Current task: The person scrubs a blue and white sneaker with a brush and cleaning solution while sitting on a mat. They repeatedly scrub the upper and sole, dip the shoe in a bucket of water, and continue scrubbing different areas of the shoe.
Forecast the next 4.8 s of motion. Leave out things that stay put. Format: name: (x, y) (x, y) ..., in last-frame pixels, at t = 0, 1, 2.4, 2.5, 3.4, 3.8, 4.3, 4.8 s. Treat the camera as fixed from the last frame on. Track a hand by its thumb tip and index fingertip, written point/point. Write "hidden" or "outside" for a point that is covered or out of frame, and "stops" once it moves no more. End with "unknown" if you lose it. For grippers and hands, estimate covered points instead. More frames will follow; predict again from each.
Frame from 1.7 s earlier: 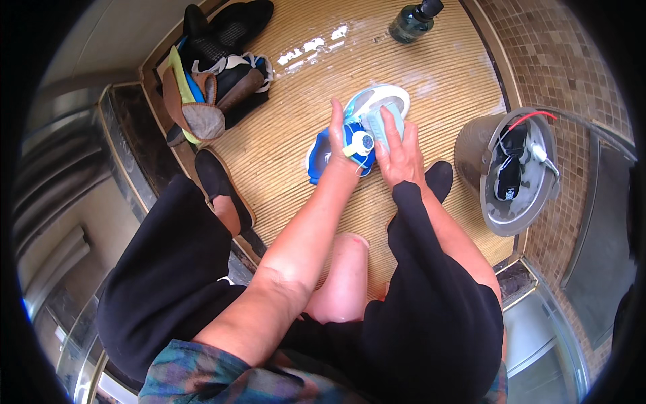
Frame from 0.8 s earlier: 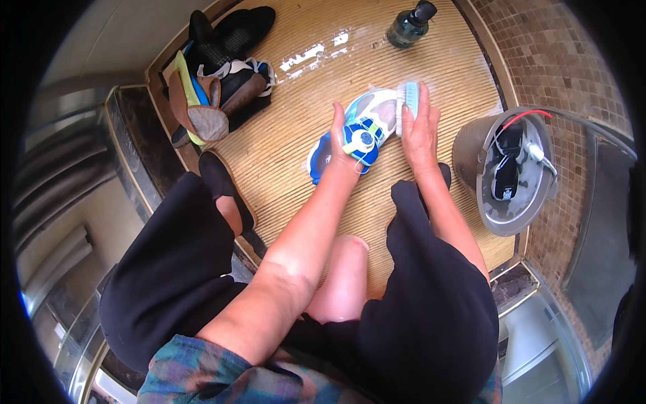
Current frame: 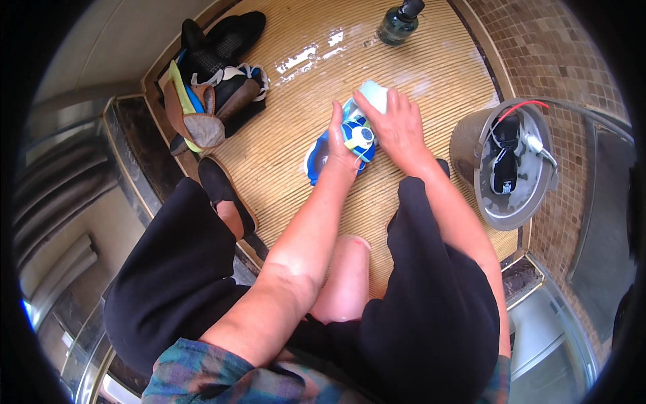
blue and white sneaker: (348, 136) (347, 127) (307, 3) stops
blue and white sneaker: hidden hidden outside outside outside outside (313, 108) (393, 80)
light blue scrub brush: (372, 97) (413, 116) (342, 103) (331, 96) stops
left hand: (332, 101)/(370, 99) (305, 102)/(358, 93) (329, 93)/(314, 70) (338, 105)/(322, 77) (328, 89)/(325, 77) (301, 79)/(299, 71) (241, 81)/(279, 64) (350, 48)/(360, 56)
right hand: (379, 114)/(358, 93) (407, 120)/(426, 99) (362, 121)/(368, 83) (367, 96)/(363, 59) outside outside (370, 145)/(369, 122) (521, 140)/(518, 132)

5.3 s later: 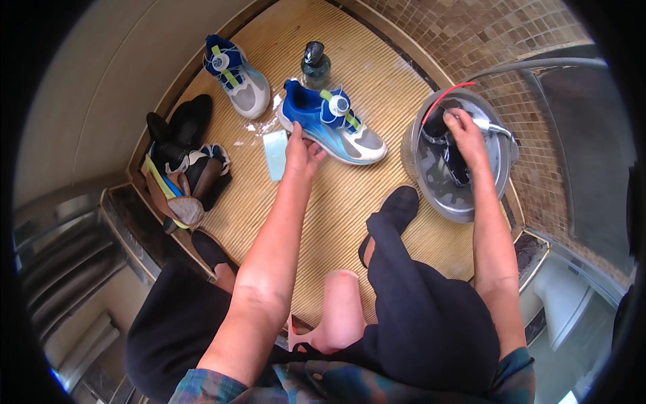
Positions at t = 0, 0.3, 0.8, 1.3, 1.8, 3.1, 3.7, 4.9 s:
blue and white sneaker: (331, 125) (332, 127) (349, 109) (347, 101) (349, 113) (341, 116) (341, 111) (339, 141)
gray plastic bucket: (459, 155) (459, 155) (459, 155) (457, 157) (455, 154) (449, 127) stops
left hand: (295, 120)/(308, 125) (313, 121)/(321, 127) (353, 109)/(353, 113) (351, 113)/(350, 117) (348, 131)/(344, 121) (348, 138)/(344, 129) (345, 127)/(344, 123) (358, 144)/(334, 140)
right hand: (447, 115)/(448, 111) (459, 114)/(452, 114) (423, 87)/(405, 90) (459, 103)/(458, 79) (462, 92)/(460, 73) (442, 103)/(433, 106) (408, 81)/(398, 80) (371, 123)/(369, 117)

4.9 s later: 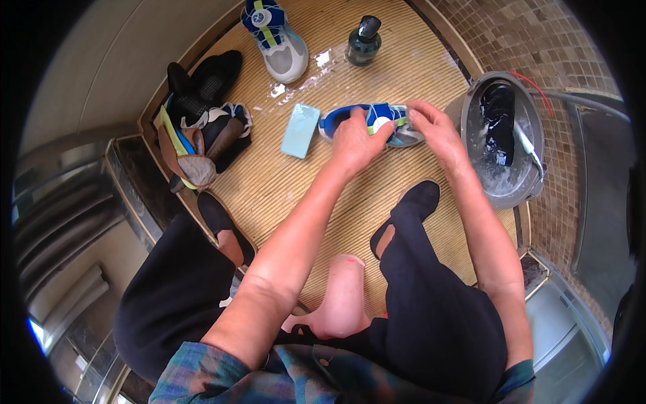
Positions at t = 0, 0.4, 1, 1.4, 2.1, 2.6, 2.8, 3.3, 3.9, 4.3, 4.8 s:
blue and white sneaker: (374, 124) (366, 139) (351, 152) (348, 142) (348, 156) (338, 146) (339, 148) (336, 149) (335, 145) (332, 153) (345, 156)
left hand: (392, 130)/(366, 121) (383, 169)/(371, 156) (340, 145)/(354, 151) (334, 123)/(353, 125) (361, 151)/(362, 160) (333, 134)/(343, 139) (337, 136)/(345, 139) (328, 129)/(344, 131) (331, 128)/(343, 128) (336, 132)/(345, 135) (376, 158)/(373, 145)
right hand: (409, 113)/(406, 106) (411, 116)/(423, 104) (392, 117)/(397, 107) (391, 75)/(389, 77) (376, 20)/(366, 29) (372, 20)/(362, 32) (373, 20)/(363, 32) (373, 20)/(363, 35) (394, 62)/(370, 70) (386, 89)/(357, 96) (350, 122)/(332, 118)

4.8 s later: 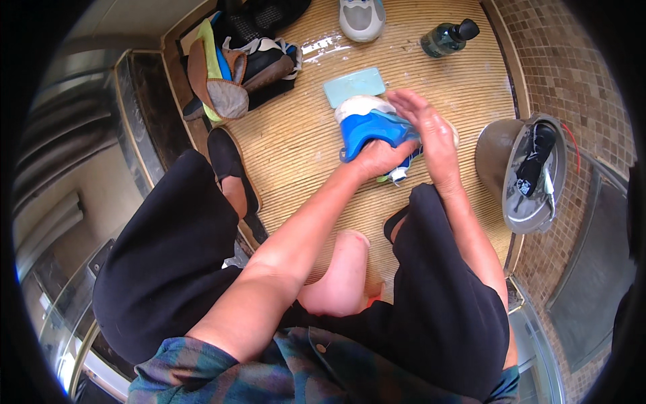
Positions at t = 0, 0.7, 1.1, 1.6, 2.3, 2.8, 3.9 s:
blue and white sneaker: (389, 133) (386, 136) (382, 144) (381, 153) (375, 119) (379, 123) (387, 121)
light blue scrub brush: (354, 87) (354, 87) (354, 87) (368, 78) (420, 100) (418, 114) (455, 123)
left hand: (422, 146)/(417, 132) (408, 151)/(402, 138) (404, 162)/(392, 153) (361, 131)/(385, 133) (362, 100)/(390, 97) (369, 102)/(399, 102) (411, 138)/(412, 139)
right hand: (423, 105)/(398, 93) (420, 163)/(407, 135) (413, 108)/(404, 78) (377, 91)/(369, 62) (412, 117)/(423, 82) (409, 129)/(421, 94) (442, 131)/(460, 105)

